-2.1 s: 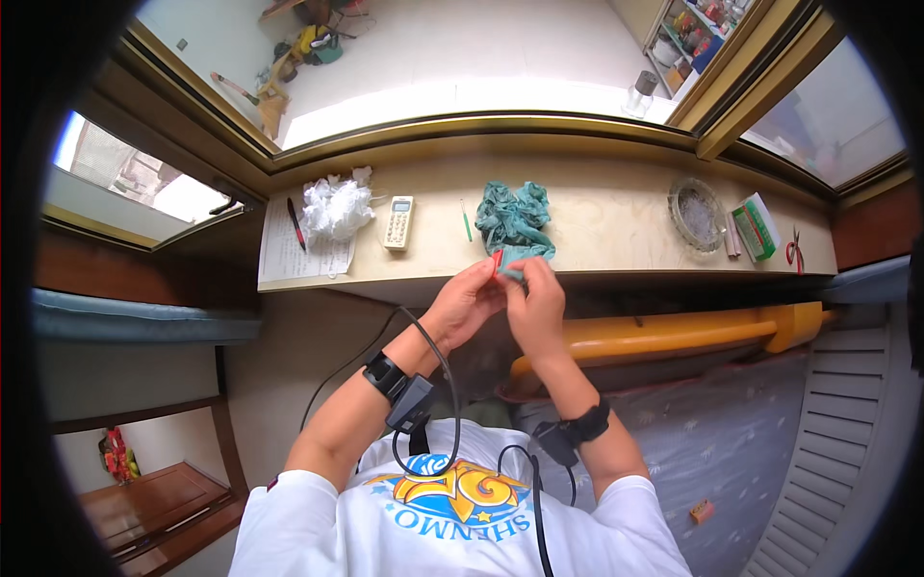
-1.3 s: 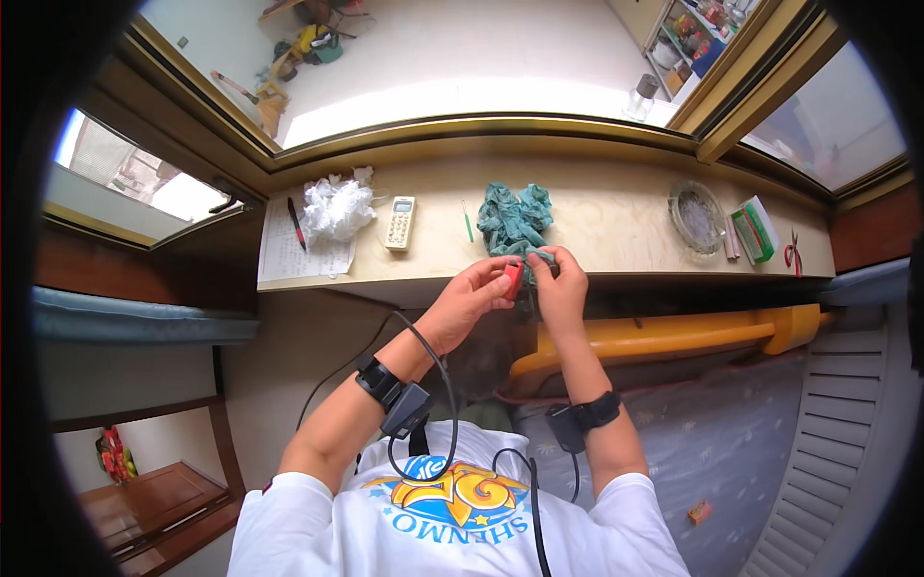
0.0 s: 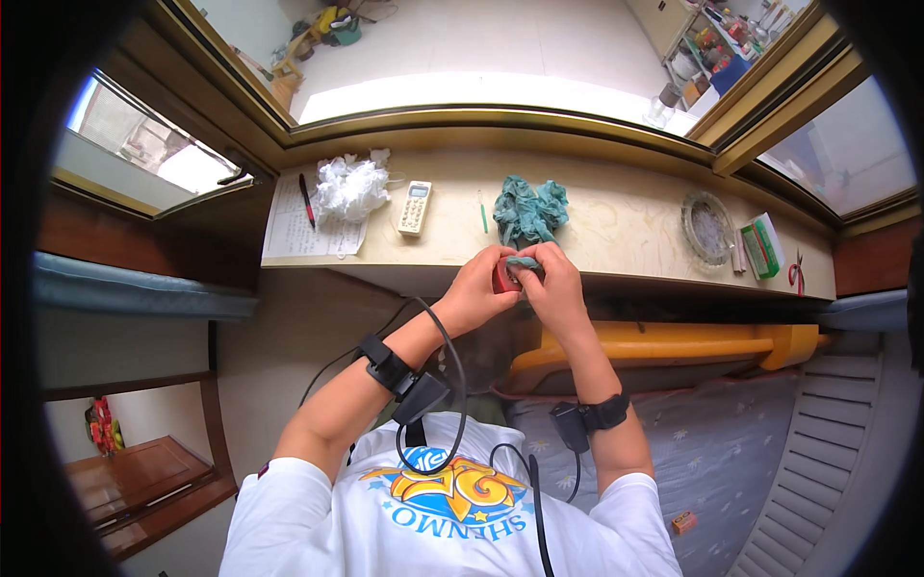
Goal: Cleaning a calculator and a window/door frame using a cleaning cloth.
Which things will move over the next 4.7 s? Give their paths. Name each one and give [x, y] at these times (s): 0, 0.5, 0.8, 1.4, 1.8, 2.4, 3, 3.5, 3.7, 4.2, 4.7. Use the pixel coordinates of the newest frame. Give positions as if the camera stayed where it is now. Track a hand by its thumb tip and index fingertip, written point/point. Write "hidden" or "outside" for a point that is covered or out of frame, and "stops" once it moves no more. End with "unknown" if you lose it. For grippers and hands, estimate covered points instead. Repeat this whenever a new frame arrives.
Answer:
red tape measure: [504, 277] [505, 286] [505, 272] [510, 276] [519, 274] [525, 272] [504, 232] [488, 211] [473, 226] [476, 215] [465, 257]
left hand: [517, 295]/[514, 256] [522, 303]/[518, 272] [521, 304]/[518, 267] [521, 298]/[523, 260] [527, 298]/[527, 259] [538, 301]/[536, 267] [512, 254]/[504, 217] [506, 236]/[494, 206] [497, 252]/[491, 227] [501, 229]/[495, 213] [479, 286]/[473, 240]
right hand: [523, 270]/[524, 260] [515, 279]/[514, 271] [516, 285]/[514, 277] [533, 277]/[527, 267] [545, 262]/[539, 255] [545, 261]/[544, 252] [426, 341]/[415, 313] outside outside [496, 324]/[499, 304] [533, 289]/[559, 257]

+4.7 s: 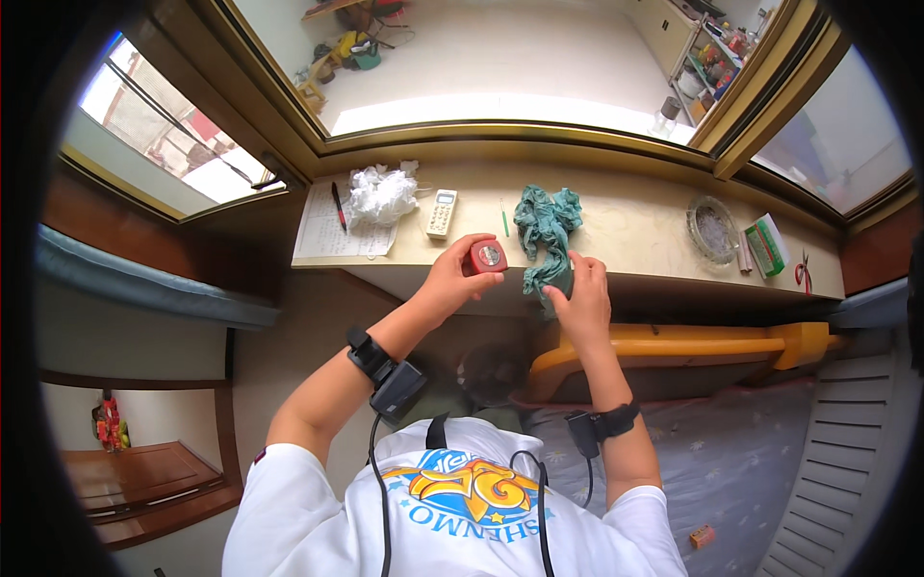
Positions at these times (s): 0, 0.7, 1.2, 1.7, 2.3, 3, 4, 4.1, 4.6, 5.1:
red tape measure: [488, 257] [494, 286] [524, 291] [520, 289] [525, 293] hidden [396, 278] [393, 281] [407, 272] [388, 261]
teal cleaning cloth: [547, 231] [547, 243] [550, 225] [547, 222] [548, 222] [514, 193] [432, 183] [465, 180] [502, 212] [470, 199]
white calculator-like remote control: [442, 213] [442, 213] [442, 213] [442, 213] [442, 213] [442, 213] [398, 238] [397, 239] [405, 219] [385, 204]
left hand: [501, 283]/[495, 243] [504, 310]/[501, 275] [532, 311]/[532, 279] [529, 313]/[532, 277] [531, 318]/[533, 282] [437, 258]/[430, 273] [418, 275]/[402, 263] [416, 276]/[400, 264] [422, 250]/[407, 241] [401, 239]/[383, 224]
right hand: [551, 289]/[575, 259] [560, 301]/[562, 301] [539, 267]/[549, 267] [536, 282]/[543, 278] [546, 277]/[555, 273] [512, 227]/[526, 198] [462, 215]/[466, 190] [493, 217]/[504, 194] [511, 259]/[525, 236] [479, 243]/[492, 220]

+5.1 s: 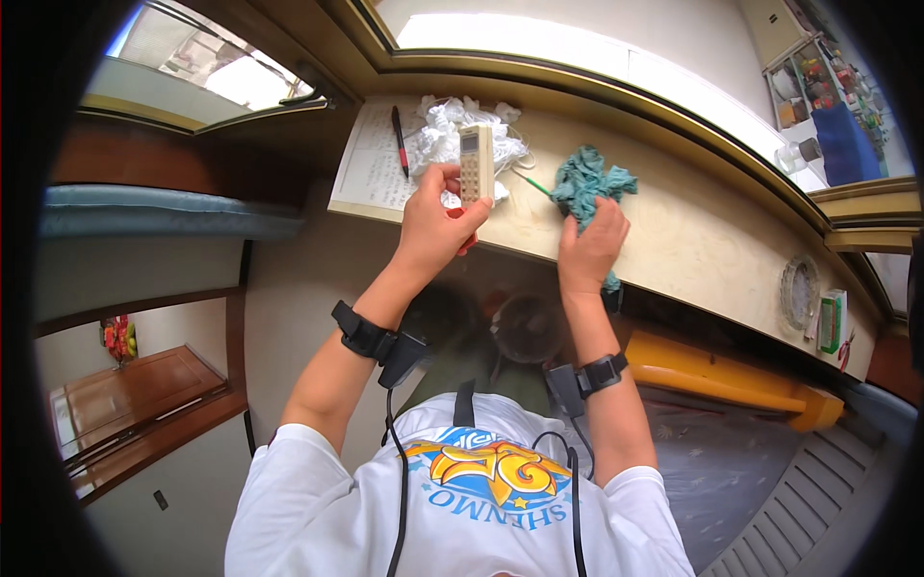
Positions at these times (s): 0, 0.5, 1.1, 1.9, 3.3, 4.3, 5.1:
red tape measure: [461, 228] [489, 231] hidden hidden [671, 239] hidden [679, 247]
teal cleaning cloth: [592, 186] [629, 216] [599, 207] stops
white calculator-like remote control: [476, 164] [513, 170] [674, 228] [691, 265] [714, 293] [516, 262] [522, 251]
left hand: [483, 205]/[460, 177] [505, 210]/[484, 185] [650, 254]/[630, 224] [672, 288]/[659, 257] [653, 243]/[664, 213] [487, 231]/[531, 234] [492, 222]/[530, 223]
right hand: [569, 221]/[595, 200] [580, 247]/[608, 227] [667, 267]/[667, 258] [681, 277]/[676, 267] [713, 309]/[696, 290] [634, 206]/[640, 195] [622, 237]/[630, 233]

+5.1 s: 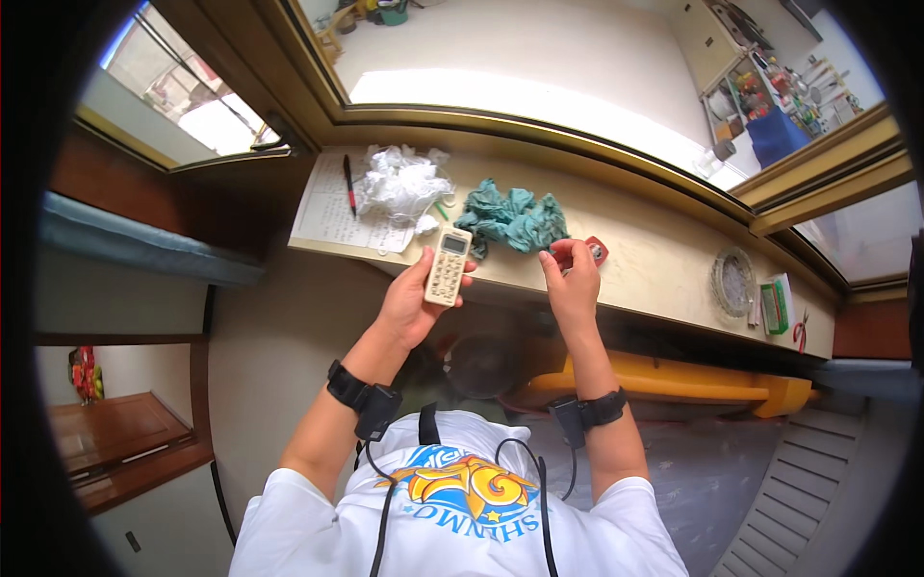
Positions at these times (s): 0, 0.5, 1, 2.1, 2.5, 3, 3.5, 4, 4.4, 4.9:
red tape measure: [593, 252] [593, 251] [631, 254] [644, 260] stops
teal cleaning cloth: [513, 219] [513, 219] [513, 219] [534, 224] [516, 228] stops
white calculator-like remote control: [448, 265] [432, 274] [441, 276] [453, 264] [483, 276] [487, 276] [491, 275] [499, 274] stops
left hand: [426, 249]/[461, 249] [412, 259]/[446, 262] [420, 260]/[451, 260] [429, 247]/[466, 247] [463, 256]/[492, 267] [467, 257]/[495, 256] [467, 259]/[494, 270] [474, 261]/[497, 266] [478, 261]/[498, 266] [483, 252]/[508, 264]
right hand: [546, 255]/[553, 251] [593, 257]/[609, 242] [625, 268]/[643, 261] [597, 235]/[600, 232] [506, 288]/[508, 278] [500, 289]/[501, 280] [499, 285]/[502, 280] [496, 289]/[498, 286] [512, 277]/[517, 272] [546, 258]/[549, 255]

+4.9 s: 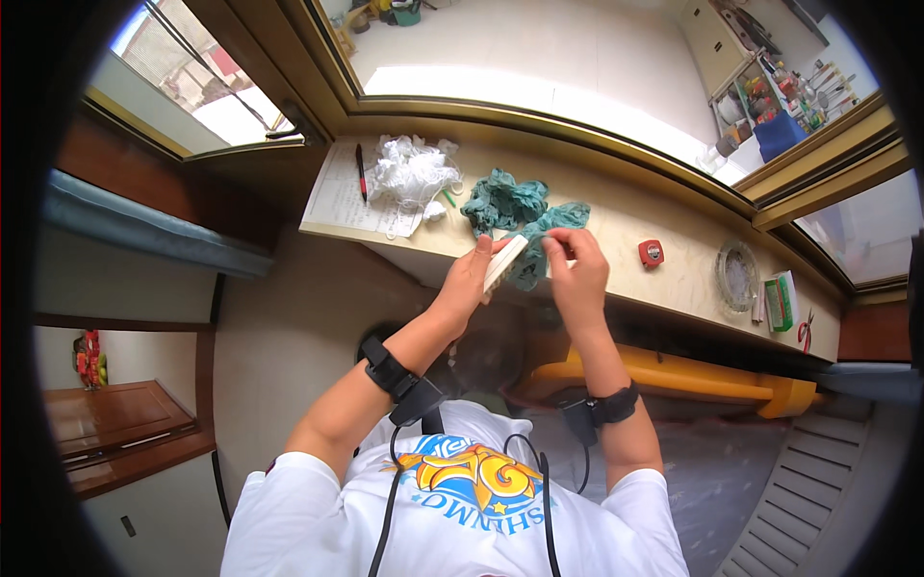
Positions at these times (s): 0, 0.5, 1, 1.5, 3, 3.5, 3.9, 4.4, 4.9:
white calculator-like remote control: [504, 263] [497, 280] [491, 283] [494, 261] [502, 268] [498, 252] [493, 254] [486, 248] [482, 242]
left hand: [487, 239]/[512, 253] [496, 266]/[512, 264] [483, 260]/[506, 260] [476, 236]/[505, 243] [475, 227]/[511, 233] [480, 228]/[501, 228] [467, 208]/[494, 223] [440, 204]/[475, 219] [430, 203]/[474, 222]
right hand: [548, 246]/[551, 242] [530, 256]/[529, 249] [538, 260]/[536, 255] [523, 251]/[526, 244] [516, 264]/[524, 259] [536, 276]/[538, 273] [527, 277]/[531, 273] [522, 272]/[526, 272] [505, 278]/[511, 276]

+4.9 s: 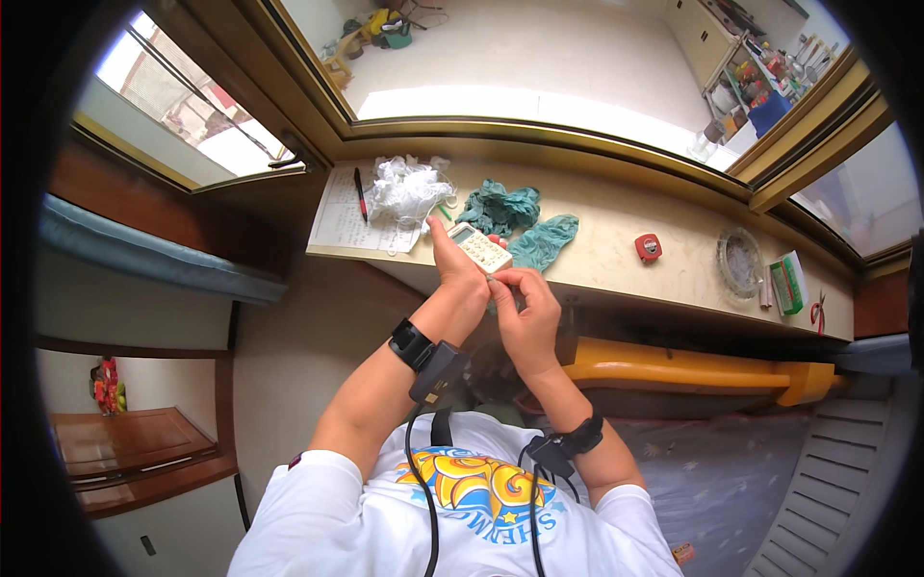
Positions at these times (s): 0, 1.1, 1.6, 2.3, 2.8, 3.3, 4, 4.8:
teal cleaning cloth: [518, 224] [529, 240] [530, 224] [546, 211] [507, 209] [506, 210] [514, 214] [517, 215]
white calculator-like remote control: [481, 250] [498, 276] [501, 278] [516, 234] [515, 260] stops
left hand: [427, 216]/[472, 231] [476, 232]/[513, 236] [495, 229]/[542, 238] [492, 193]/[526, 201] [508, 217]/[536, 225] [508, 220]/[534, 231] [510, 218]/[538, 227] [503, 218]/[533, 221]
right hand: [502, 281]/[508, 279] [569, 266]/[563, 259] [574, 241]/[578, 234] [586, 214]/[578, 211] [532, 249]/[531, 238] [530, 250]/[533, 243] [550, 253]/[553, 247] [531, 264]/[530, 256]

